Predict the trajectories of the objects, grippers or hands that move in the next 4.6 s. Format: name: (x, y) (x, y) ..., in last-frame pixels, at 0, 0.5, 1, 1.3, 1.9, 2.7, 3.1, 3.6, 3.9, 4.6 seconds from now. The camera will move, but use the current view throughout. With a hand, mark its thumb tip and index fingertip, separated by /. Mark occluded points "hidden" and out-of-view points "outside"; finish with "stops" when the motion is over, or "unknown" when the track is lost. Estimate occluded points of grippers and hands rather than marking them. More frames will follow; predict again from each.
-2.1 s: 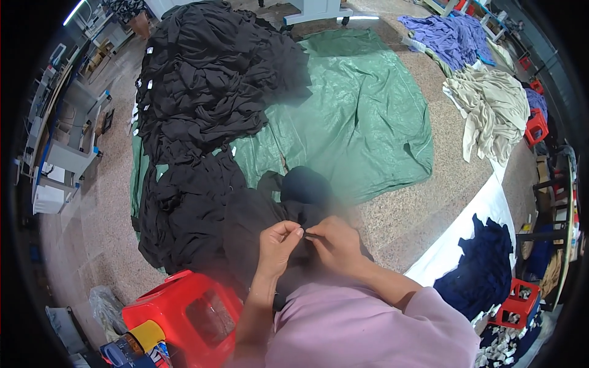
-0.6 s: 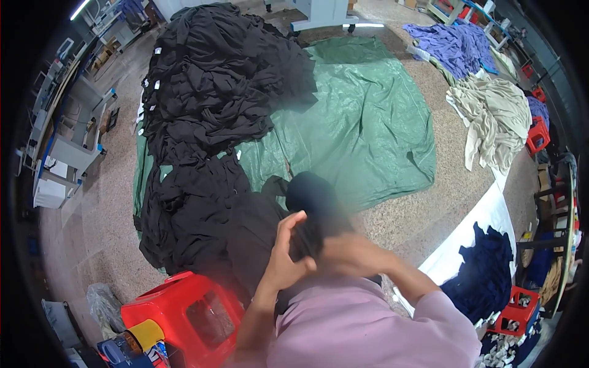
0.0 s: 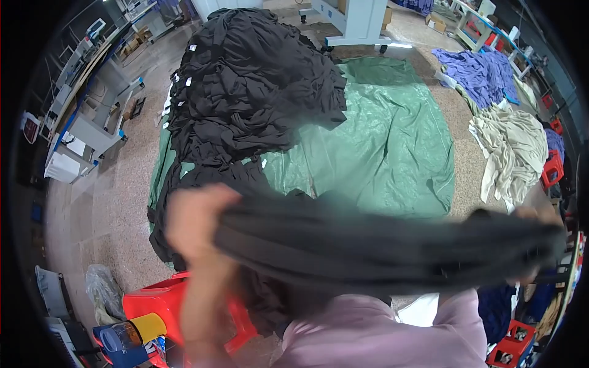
black garment: (368, 250) (354, 279) (212, 48) (243, 57) hidden hidden hidden hidden hidden hidden
black garment: hidden hidden (292, 272) (310, 275) (297, 259) (340, 242) (358, 254) (364, 213) (308, 244) (322, 241)
left hand: (239, 211)/(231, 193) (219, 343)/(243, 312) (120, 36)/(94, 25) (292, 280)/(278, 270) (213, 219)/(209, 214) (274, 225)/(254, 222) (265, 239)/(237, 181) (150, 195)/(152, 166) (229, 294)/(233, 281) (329, 260)/(323, 252)
right hand: (532, 264)/(548, 225) (544, 186)/(538, 177) outside (344, 252)/(345, 237) (360, 236)/(368, 225) (415, 187)/(409, 183) (438, 157)/(427, 141) (473, 152)/(467, 130) (392, 283)/(390, 269) (378, 206)/(371, 200)

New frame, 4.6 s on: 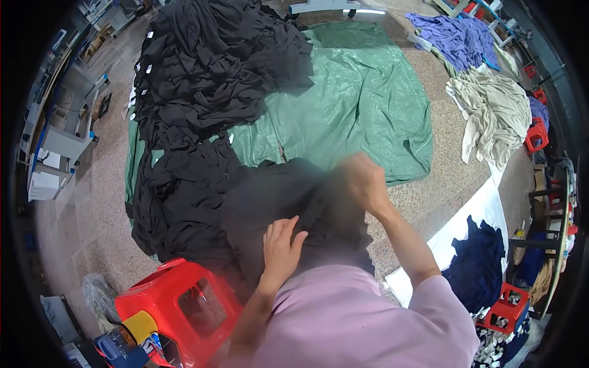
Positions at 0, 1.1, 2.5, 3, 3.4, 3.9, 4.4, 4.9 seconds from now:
black garment: (290, 212) (279, 203) (324, 200) (321, 199) (325, 203) (325, 209) (325, 210) (332, 214)
left hand: (303, 231)/(297, 222) (283, 227)/(284, 227) (279, 234)/(278, 230) (271, 228)/(271, 227) (267, 217)/(272, 223) (274, 222)/(274, 218) (282, 230)/(279, 224) (286, 222)/(285, 219)
right hand: (350, 169)/(342, 163) (290, 240)/(291, 233) (284, 237)/(284, 233) (278, 227)/(281, 230) (274, 244)/(273, 237) (273, 249)/(272, 243) (278, 224)/(284, 223) (278, 222)/(290, 221)

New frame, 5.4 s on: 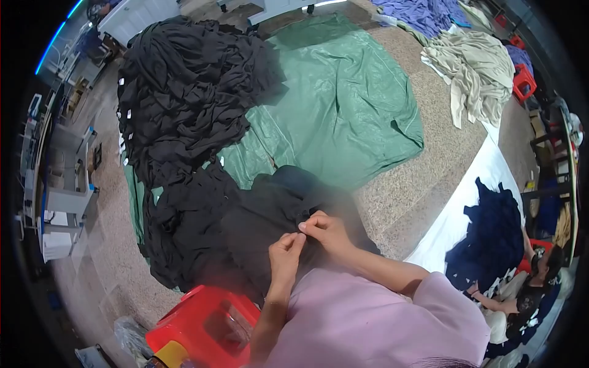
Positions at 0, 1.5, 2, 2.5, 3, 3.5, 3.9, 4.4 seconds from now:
left hand: (302, 235)/(304, 234) (294, 237)/(296, 239) (295, 240)/(300, 244) (298, 246)/(301, 252) (294, 244)/(298, 246) (298, 249)/(301, 252) (302, 254)/(303, 250) (303, 256)/(304, 251)
right hand: (302, 226)/(303, 231) (307, 245)/(304, 238) (309, 248)/(306, 242) (310, 251)/(306, 246) (307, 252)/(303, 246) (309, 252)/(306, 247) stops

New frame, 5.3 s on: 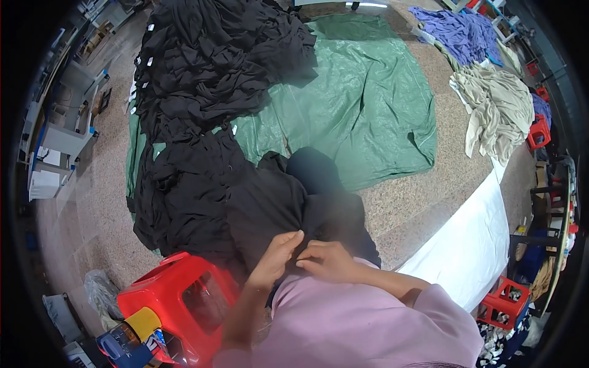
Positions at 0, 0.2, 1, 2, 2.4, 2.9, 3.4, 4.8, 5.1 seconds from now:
black garment: (285, 213) (285, 211) (284, 213) (279, 218) (279, 219) (275, 215) (385, 244) hidden hidden
bunch of black garments: hidden hidden hidden hidden hidden hidden (216, 248) (238, 239) (223, 260)
left hand: (299, 232)/(302, 247) (299, 224)/(307, 229) (294, 225)/(296, 224) (304, 245)/(302, 242) (303, 247)/(304, 245) (305, 233)/(299, 226) (300, 310)/(307, 280) (260, 275)/(254, 272) (224, 291)/(215, 283)
right hand: (301, 264)/(302, 258) (302, 262)/(301, 255) (315, 255)/(315, 249) (316, 248)/(313, 240) (314, 243)/(312, 242) (314, 255)/(313, 238) (474, 173)/(480, 149) (342, 173)/(343, 150) (274, 248)/(252, 224)

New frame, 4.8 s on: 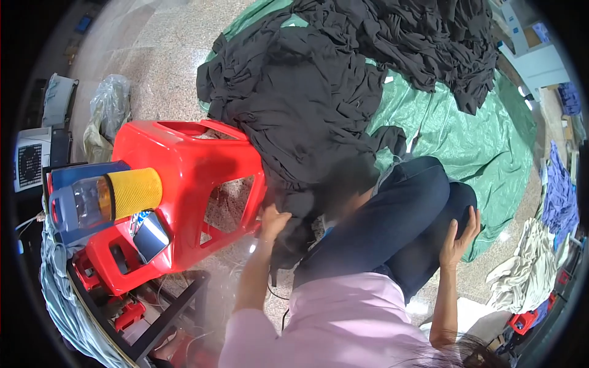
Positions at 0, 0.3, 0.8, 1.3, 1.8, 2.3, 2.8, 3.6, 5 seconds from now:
bunch of black garments: (304, 166) (307, 190) (197, 0) (557, 214) hidden (452, 247) (417, 240) (423, 235) (403, 255)
left hand: (291, 213)/(287, 205) (279, 220)/(274, 202) unknown
right hand: (458, 222)/(474, 209) (374, 230)/(393, 199) (447, 155)/(471, 114) unknown

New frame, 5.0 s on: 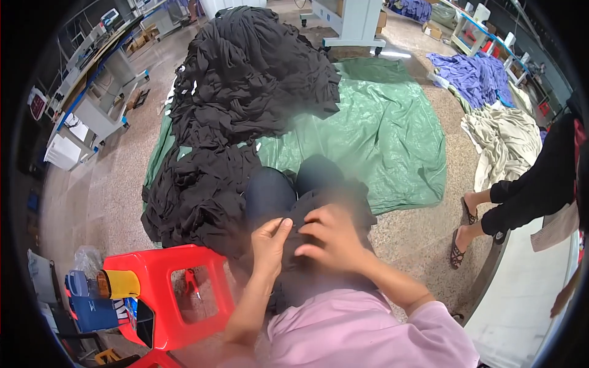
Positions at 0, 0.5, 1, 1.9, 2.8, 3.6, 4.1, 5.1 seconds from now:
bunch of black garments: (318, 239) (318, 225) (319, 227) (316, 241) stops
left hand: (289, 221)/(293, 219) (280, 233)/(279, 241) (278, 242)/(278, 242) (302, 265)/(301, 262) (294, 257)/(298, 256) (298, 251)/(299, 251) (296, 255)/(298, 255) (308, 268)/(305, 264)
right hand: (305, 243)/(310, 230) (292, 252)/(295, 246) (288, 256)/(293, 251) (312, 253)/(312, 255) (304, 265)/(314, 262) (311, 263)/(315, 259) (311, 270)/(313, 263) (315, 263)/(316, 258)

